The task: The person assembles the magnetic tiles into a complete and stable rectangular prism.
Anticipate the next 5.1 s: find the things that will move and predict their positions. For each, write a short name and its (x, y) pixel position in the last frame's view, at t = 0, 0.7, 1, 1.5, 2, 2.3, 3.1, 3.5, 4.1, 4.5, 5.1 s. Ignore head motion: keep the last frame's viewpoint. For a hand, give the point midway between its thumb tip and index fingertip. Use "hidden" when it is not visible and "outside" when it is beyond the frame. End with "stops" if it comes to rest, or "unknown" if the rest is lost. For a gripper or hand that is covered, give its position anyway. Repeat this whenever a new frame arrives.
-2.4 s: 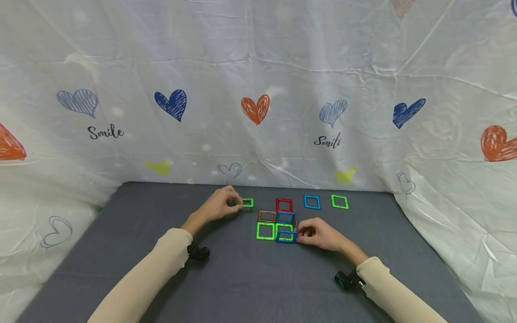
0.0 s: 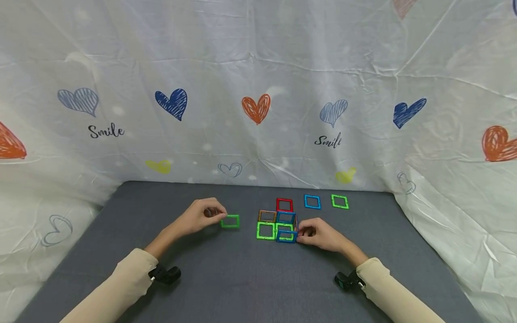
green square magnetic tile: (230, 221) (241, 231) (248, 234) (257, 237) (264, 236) (265, 235) stops
left hand: (224, 217) (237, 227) (244, 229) (253, 232) (260, 231) (260, 231) (257, 236) (257, 236) (257, 236) (258, 236) (253, 237)

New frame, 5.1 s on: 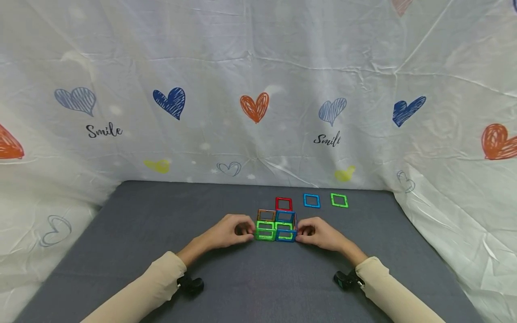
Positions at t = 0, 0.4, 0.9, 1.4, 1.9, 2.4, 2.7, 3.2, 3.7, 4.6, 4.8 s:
red square magnetic tile with green back: (284, 204) (284, 204) (284, 204) (284, 204) (284, 204) (284, 204) (284, 204) (284, 204) (282, 204) (274, 194) (269, 189)
left hand: (252, 236) (241, 236) (234, 232) (236, 220) (244, 210) (266, 202) (273, 203) (279, 208) (276, 209) (268, 199) (262, 195)

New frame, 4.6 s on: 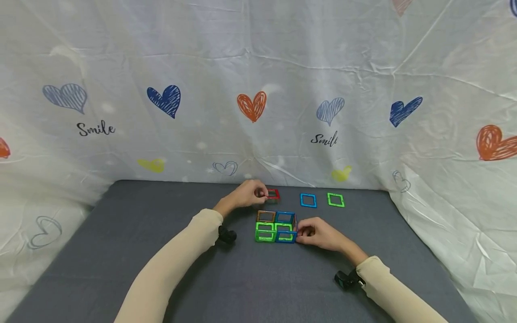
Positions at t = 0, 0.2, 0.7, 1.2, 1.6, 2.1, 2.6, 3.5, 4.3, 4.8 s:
red square magnetic tile with green back: (271, 194) (266, 189) (250, 189) (240, 193) (235, 202) (232, 204) (232, 210) (243, 220) (251, 225) (253, 224)
left hand: (265, 199) (259, 195) (243, 194) (232, 197) (227, 199) (225, 203) (224, 210) (237, 222) (246, 226) (249, 227)

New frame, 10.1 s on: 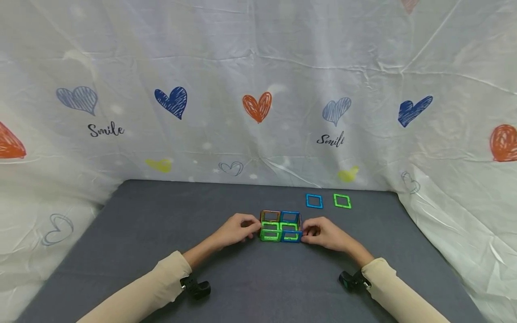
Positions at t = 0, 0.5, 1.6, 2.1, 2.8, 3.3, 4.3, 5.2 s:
green square magnetic tile: (343, 201) (343, 201) (343, 201) (343, 201) (342, 202) (344, 204) (328, 208) (302, 215)
right hand: (299, 239) (301, 237) (342, 208) (342, 207) (345, 209) (346, 211) (333, 215) (305, 224)

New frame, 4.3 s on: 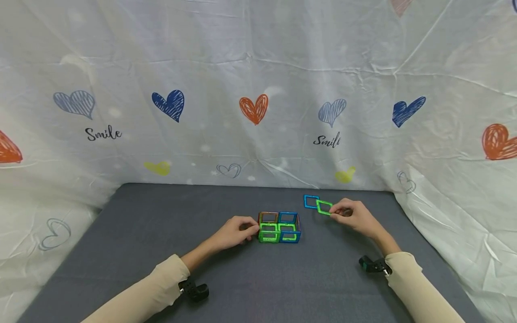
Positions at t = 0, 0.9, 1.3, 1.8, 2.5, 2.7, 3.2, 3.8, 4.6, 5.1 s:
green square magnetic tile: (326, 208) (300, 216) (292, 220) stops
right hand: (330, 216) (303, 225) (296, 228) (294, 230) (294, 230) (294, 229) (306, 222) (314, 220) (319, 213) (315, 208)

